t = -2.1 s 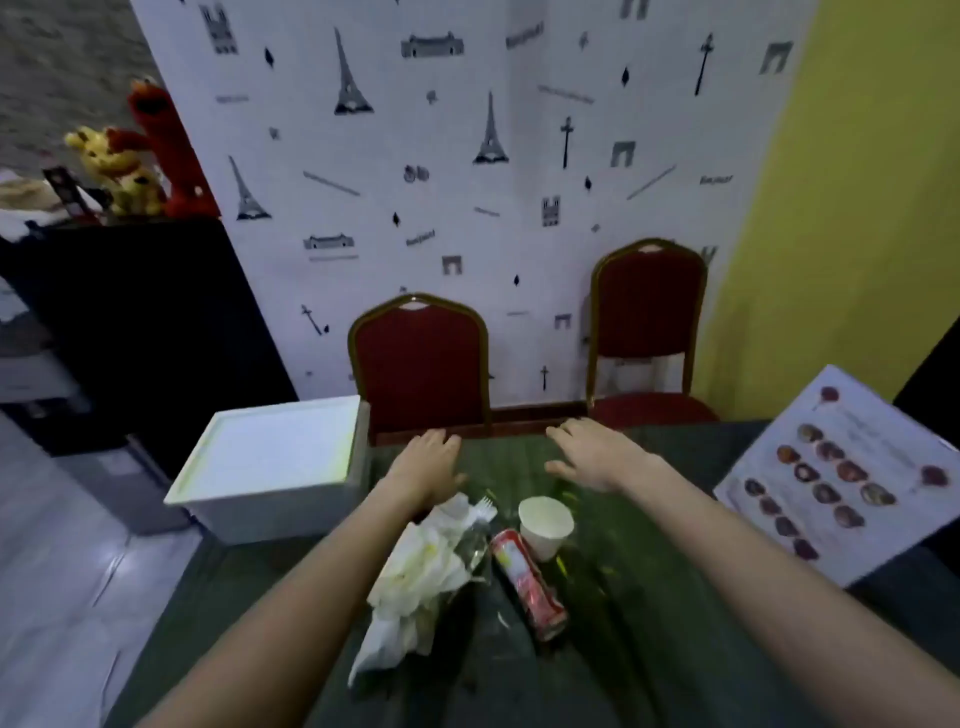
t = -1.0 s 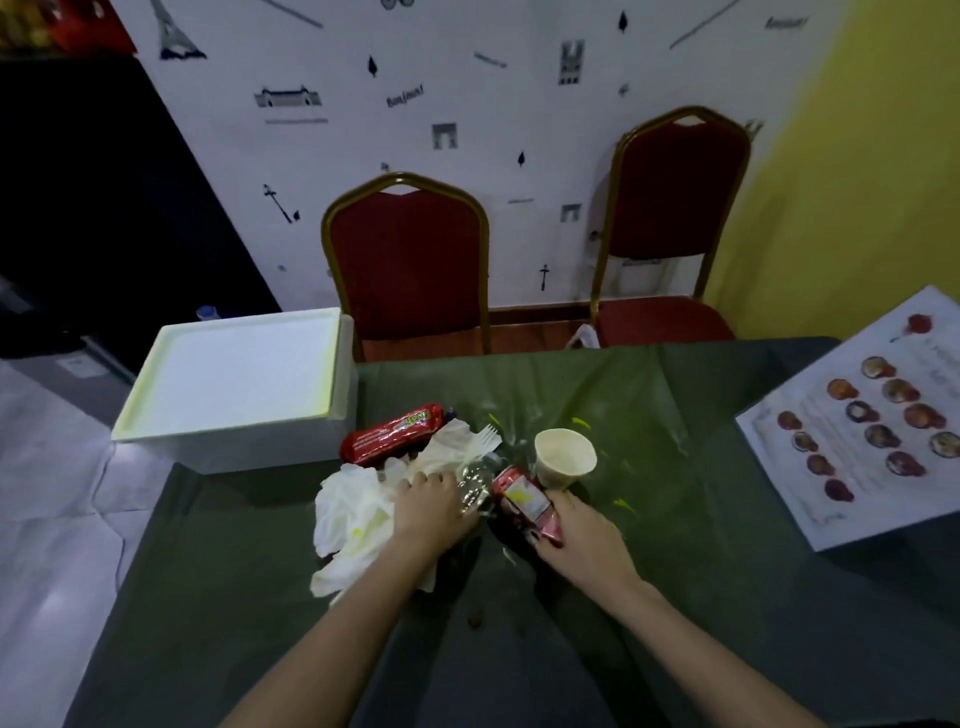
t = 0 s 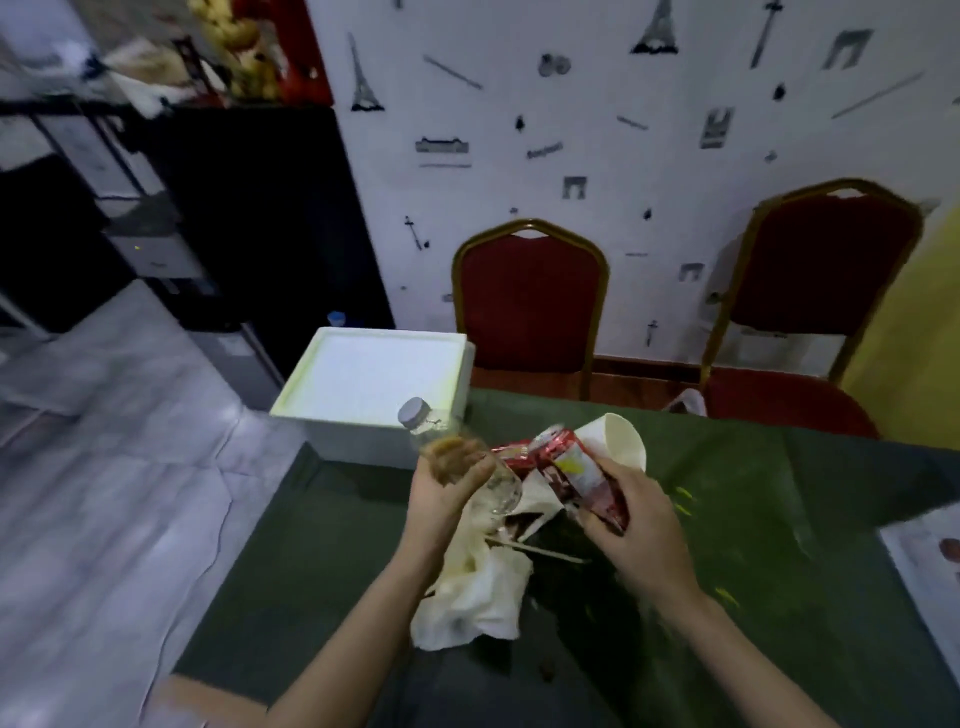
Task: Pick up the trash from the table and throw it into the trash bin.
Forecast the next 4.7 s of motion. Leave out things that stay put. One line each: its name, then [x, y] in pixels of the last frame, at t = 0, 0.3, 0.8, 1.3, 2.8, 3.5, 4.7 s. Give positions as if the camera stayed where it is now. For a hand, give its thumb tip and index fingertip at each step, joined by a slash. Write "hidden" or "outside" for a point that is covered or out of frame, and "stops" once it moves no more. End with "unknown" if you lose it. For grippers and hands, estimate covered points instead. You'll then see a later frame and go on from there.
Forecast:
clear plastic bottle: [462, 458] [200, 522] outside [153, 645] hidden hidden hidden
red drink can: [579, 477] [349, 503] [70, 536] [205, 600] hidden hidden hidden
white paper cup: [612, 444] [391, 457] [138, 498] [245, 566] hidden hidden hidden
yellow-stained crumpled tissue: [473, 588] [473, 588] [473, 588] [473, 588] [473, 588] [448, 554] [527, 536]
left hand: [497, 466]/[467, 443] [285, 519]/[263, 502] [63, 616]/[38, 612] [206, 642]/[179, 647] [243, 544]/[245, 544] [416, 563]/[408, 571] [466, 641]/[485, 602]
right hand: [576, 516]/[591, 457] [377, 534]/[375, 484] [105, 559]/[112, 518] [221, 599]/[231, 574] [308, 556]/[325, 537] [449, 580]/[463, 515] [544, 555]/[555, 539]

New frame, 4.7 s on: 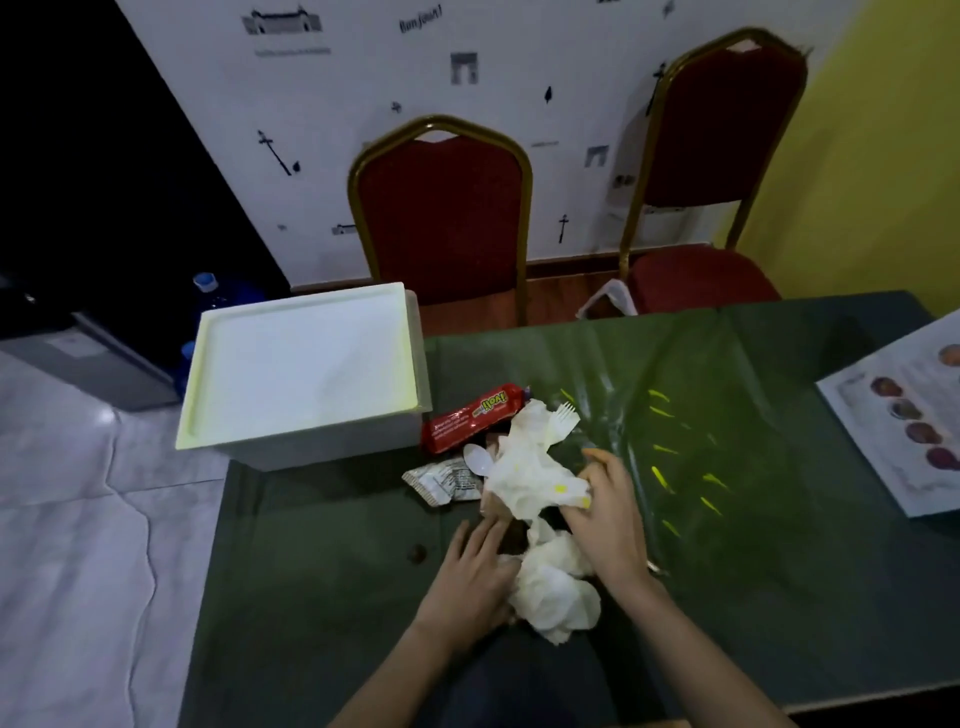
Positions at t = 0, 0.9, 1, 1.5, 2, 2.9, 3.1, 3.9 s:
yellow-stained crumpled tissue: [540, 488] [594, 489] [610, 473] [611, 499] [572, 519] [636, 503] [644, 496] [643, 482]
white crumpled tissue: [537, 428] [524, 495] [511, 475] [521, 457] [529, 443] [530, 476] [537, 489] [558, 464]
white plastic fork: [561, 420] [561, 420] [561, 420] [561, 420] [561, 420] [561, 420] [561, 420] [569, 441]
left hand: [509, 611]/[514, 565] [493, 503]/[499, 482] [483, 488]/[483, 473] [550, 469]/[558, 438] [544, 459]/[539, 438] [510, 501]/[528, 463] [518, 504]/[523, 467] [542, 473]/[546, 457]
right hand: [565, 504]/[574, 485] [621, 517]/[626, 496] [623, 498]/[638, 491] [641, 543]/[636, 514] [610, 570]/[594, 504] [656, 530]/[660, 522] [663, 527]/[669, 516] [664, 518]/[658, 463]

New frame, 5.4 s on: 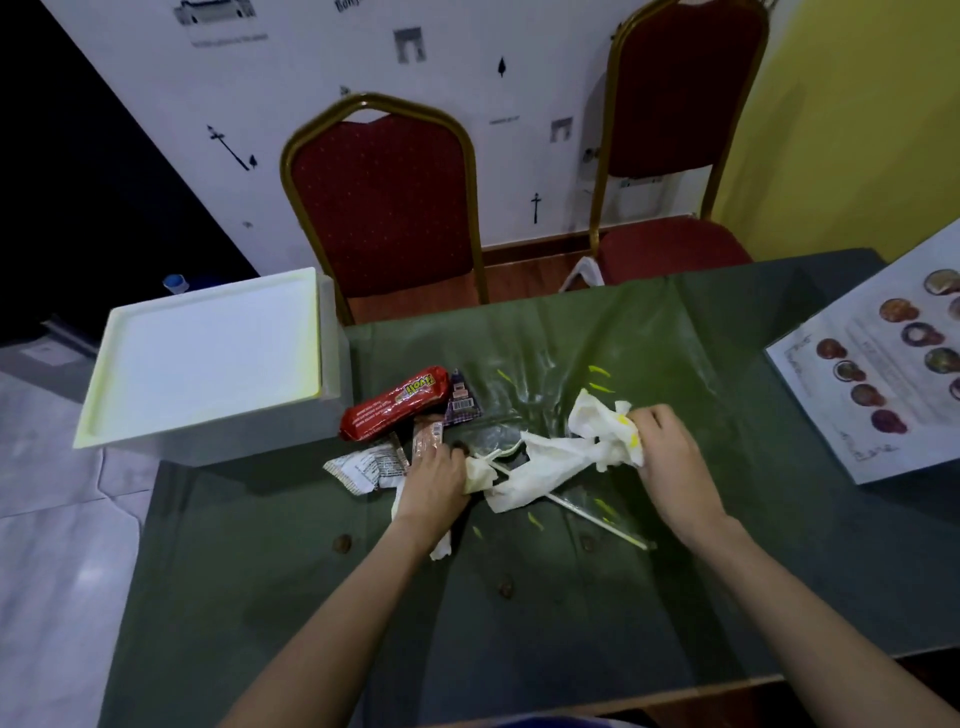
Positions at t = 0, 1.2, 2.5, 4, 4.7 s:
yellow-stained crumpled tissue: [578, 447] [531, 448] [465, 498] [132, 601] [207, 605]
white crumpled tissue: [468, 480] [431, 514] [375, 556] outside [227, 687]
white plastic fork: hidden [440, 427] [325, 490] outside hidden
wooden chopsticks: [588, 516] [529, 509] [505, 555] outside [193, 626]
left hand: [470, 480]/[457, 460] [433, 482]/[429, 452] [350, 541]/[352, 541] outside [149, 674]/[153, 667]
right hand: [639, 455]/[629, 434] [538, 469]/[549, 451] [428, 544]/[449, 529] [21, 683]/[26, 666] [160, 624]/[177, 598]

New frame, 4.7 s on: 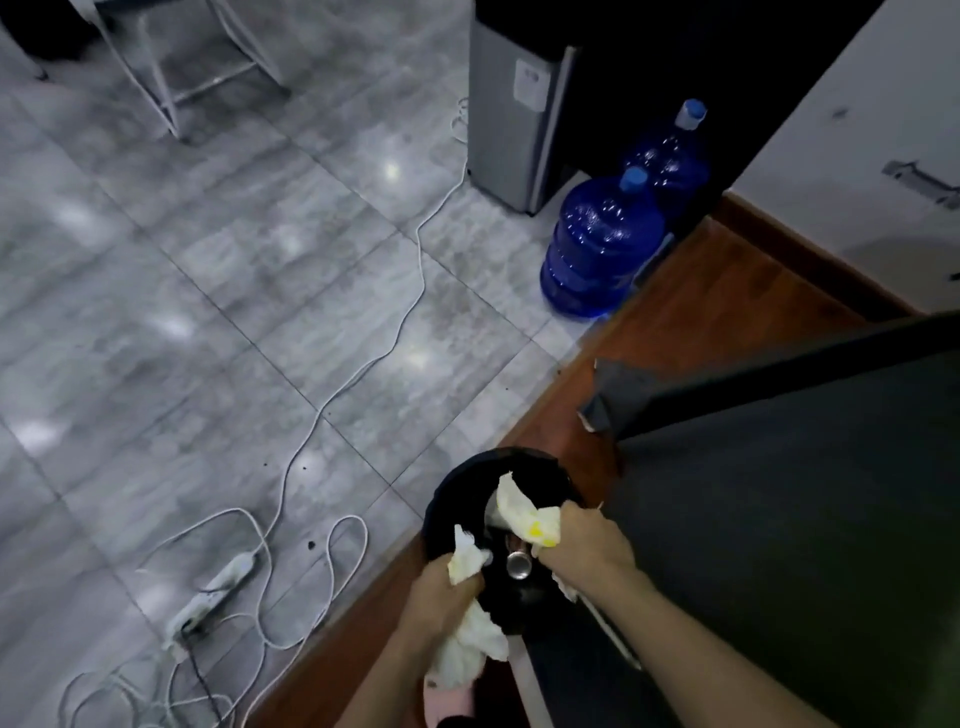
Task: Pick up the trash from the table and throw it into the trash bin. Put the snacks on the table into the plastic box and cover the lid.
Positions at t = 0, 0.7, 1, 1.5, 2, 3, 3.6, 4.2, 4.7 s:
yellow-stained crumpled tissue: [525, 515] [528, 551] [528, 551] hidden hidden hidden hidden hidden hidden
white crumpled tissue: [468, 608] [505, 546] [505, 546] hidden hidden hidden hidden hidden hidden
left hand: [482, 576]/[489, 572] [482, 539]/[489, 545] [637, 644]/[646, 653] unknown
right hand: [542, 546]/[561, 521] [555, 510]/[552, 502] outside unknown

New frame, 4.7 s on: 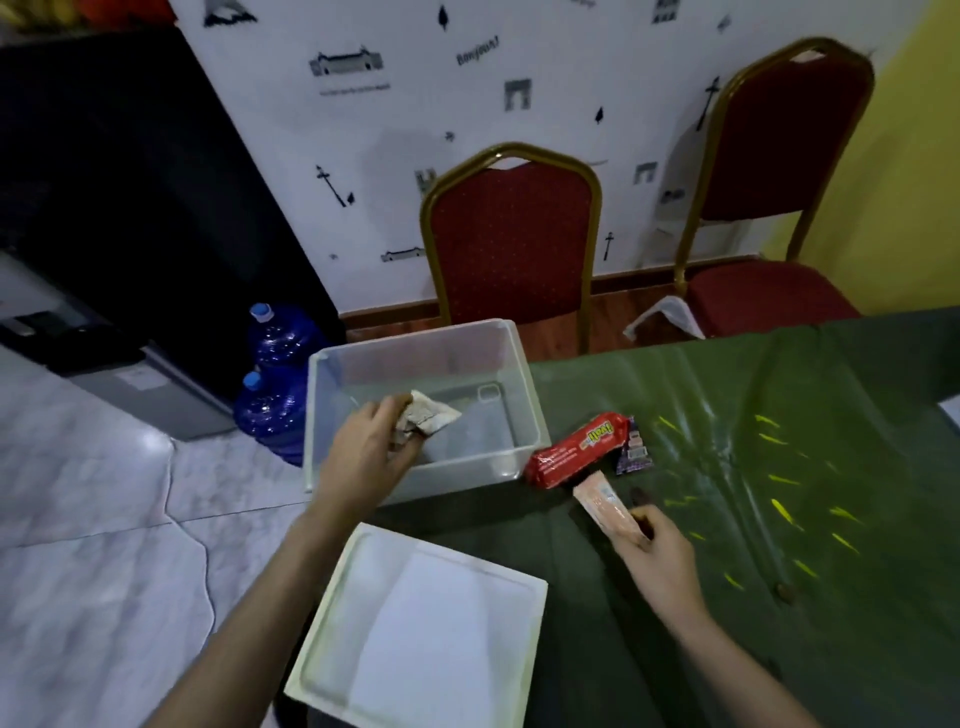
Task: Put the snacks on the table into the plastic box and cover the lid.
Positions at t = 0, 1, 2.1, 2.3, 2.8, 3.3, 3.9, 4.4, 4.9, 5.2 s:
white plastic box lid: [423, 630] [423, 630] [423, 630] [423, 630] [420, 649] [423, 618] [410, 396] stops
red snack pack: [578, 450] [568, 450] [438, 368] [420, 396] [405, 408] [405, 408] hidden hidden hidden hidden
white snack packet: [425, 416] hidden [418, 453] [418, 453] [418, 453] [418, 453] hidden hidden hidden hidden
orange snack packet: [607, 507] [473, 430] [473, 430] [473, 430] [473, 430] [473, 430] hidden hidden hidden hidden
left hand: [423, 438]/[412, 404] [420, 436]/[406, 446] [405, 421]/[398, 430] [395, 421]/[390, 428] [320, 621]/[302, 605] [299, 662]/[292, 637] [306, 421]/[299, 410] [307, 429]/[295, 396] [307, 458]/[298, 435] [298, 454]/[299, 432]
right hand: [613, 539]/[613, 528] [589, 470]/[589, 415] [478, 386]/[477, 331] [469, 395]/[465, 359] [511, 654]/[543, 653] [538, 600]/[545, 587] [508, 370]/[513, 356] [502, 359]/[505, 331] [512, 392]/[517, 358] [529, 425]/[526, 393]

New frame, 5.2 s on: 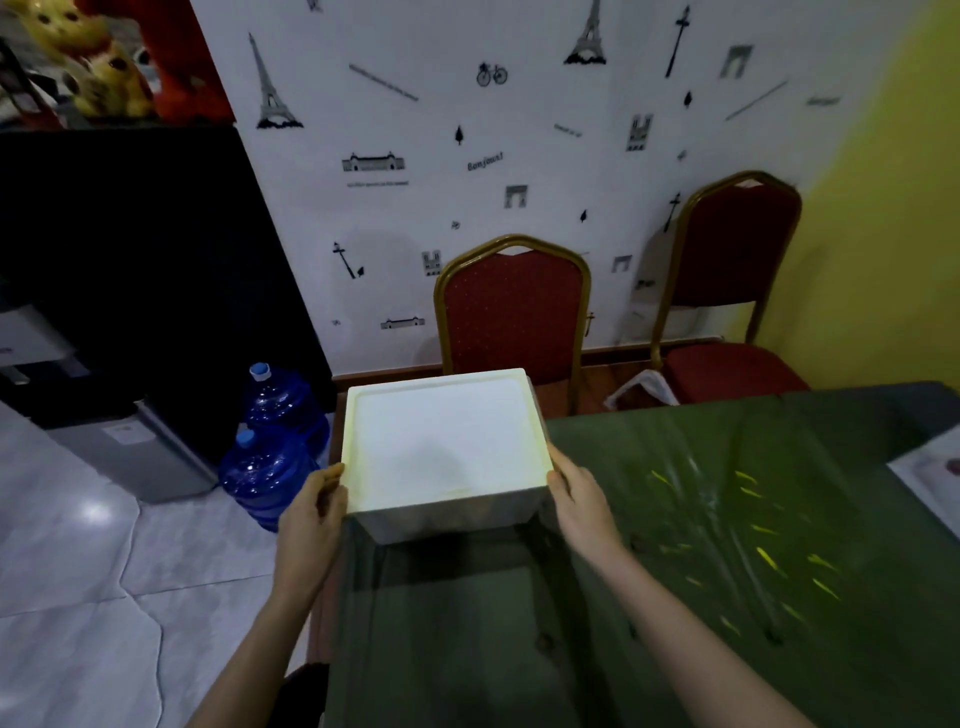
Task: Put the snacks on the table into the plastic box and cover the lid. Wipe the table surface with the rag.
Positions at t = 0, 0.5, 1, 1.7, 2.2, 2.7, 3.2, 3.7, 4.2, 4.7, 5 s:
dark green rag: hidden hidden outside outside outside outside outside [819, 618] [678, 655] [719, 539] [678, 517]
left hand: [341, 492]/[341, 472] [472, 672]/[478, 683] [802, 719]/[790, 720] outside outside outside [758, 624]/[746, 594] [545, 701]/[545, 669] [569, 711]/[554, 674] [556, 709]/[549, 681] [558, 708]/[547, 682]
right hand: [553, 469]/[548, 442] [666, 646]/[661, 646] outside outside outside outside outside [860, 683]/[845, 609] [665, 686]/[687, 650] [734, 557]/[754, 521] [670, 539]/[671, 487]

